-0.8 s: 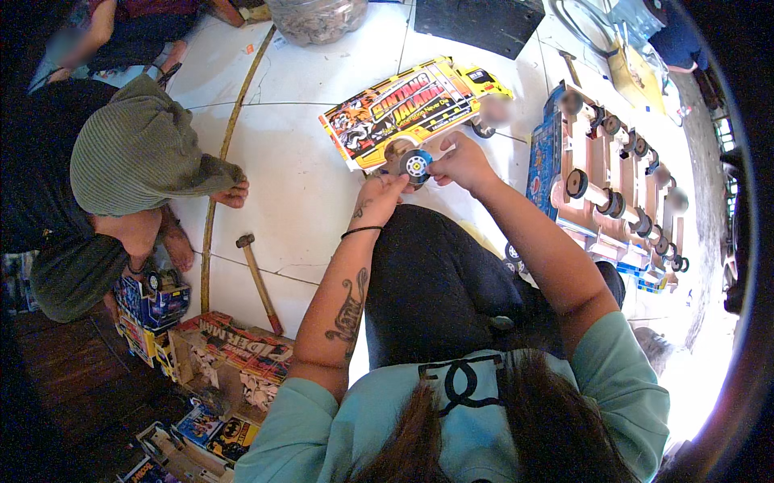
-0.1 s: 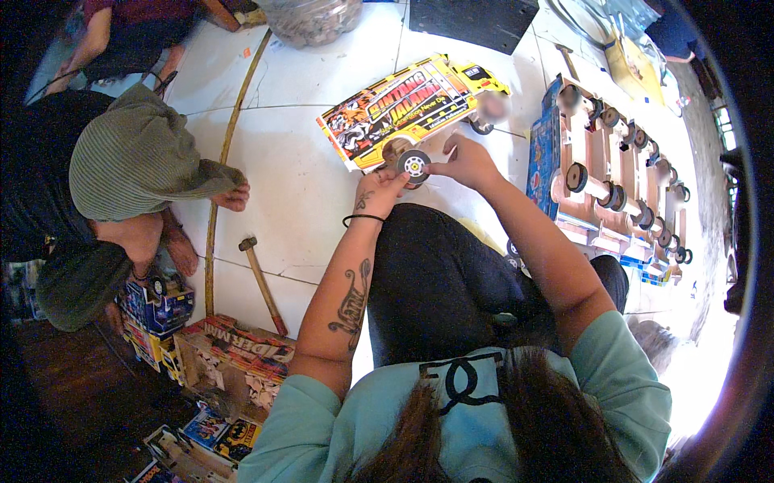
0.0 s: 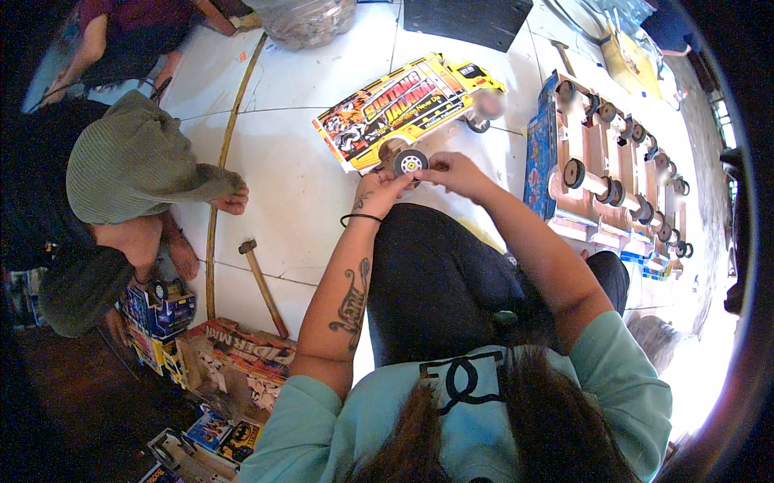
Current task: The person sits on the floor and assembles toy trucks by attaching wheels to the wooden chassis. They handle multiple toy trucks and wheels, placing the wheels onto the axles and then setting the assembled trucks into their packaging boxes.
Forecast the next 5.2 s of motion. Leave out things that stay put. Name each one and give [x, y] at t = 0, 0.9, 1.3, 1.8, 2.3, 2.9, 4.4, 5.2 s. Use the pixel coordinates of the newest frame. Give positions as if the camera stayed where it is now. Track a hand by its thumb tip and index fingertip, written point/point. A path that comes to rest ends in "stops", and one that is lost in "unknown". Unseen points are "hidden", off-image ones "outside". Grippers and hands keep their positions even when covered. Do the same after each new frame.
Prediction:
round wheel-rim sticker: hidden hidden [514, 242] [501, 226] [518, 274] [535, 271] [562, 252] [521, 154]
left hand: [409, 174]/[405, 181] [400, 175]/[390, 185] [413, 233]/[387, 201] [478, 261]/[476, 220] [518, 265]/[515, 260] [523, 272]/[525, 266] [554, 249]/[553, 247] [505, 164]/[498, 161]
right hand: [414, 176]/[428, 175] [430, 172]/[432, 178] [526, 251]/[522, 243] [496, 245]/[500, 238] [535, 274]/[537, 265] [538, 278]/[548, 275] [566, 261]/[576, 255] [521, 222]/[515, 221]

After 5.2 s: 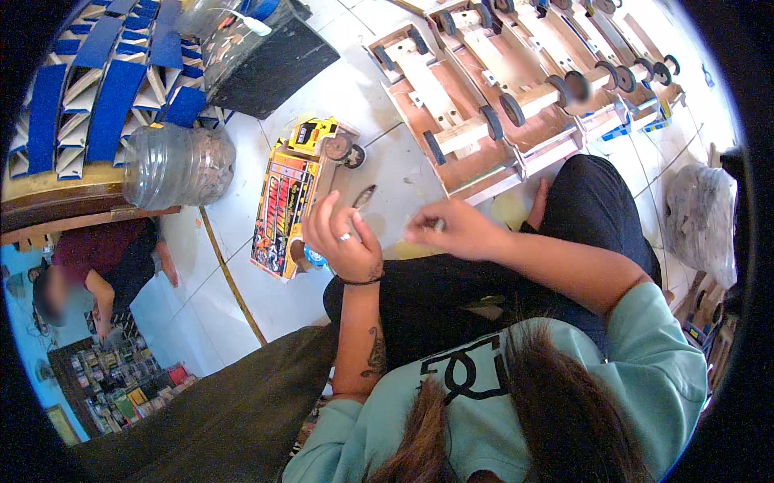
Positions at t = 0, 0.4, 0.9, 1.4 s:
round wheel-rim sticker: [373, 180] [333, 158] [349, 149] [350, 141]
left hand: [356, 211]/[354, 209] [331, 186]/[331, 184] [335, 162]/[354, 166] [337, 146]/[349, 152]
right hand: [410, 243]/[416, 235] [342, 171]/[348, 175] [356, 146]/[362, 155] [355, 137]/[362, 146]

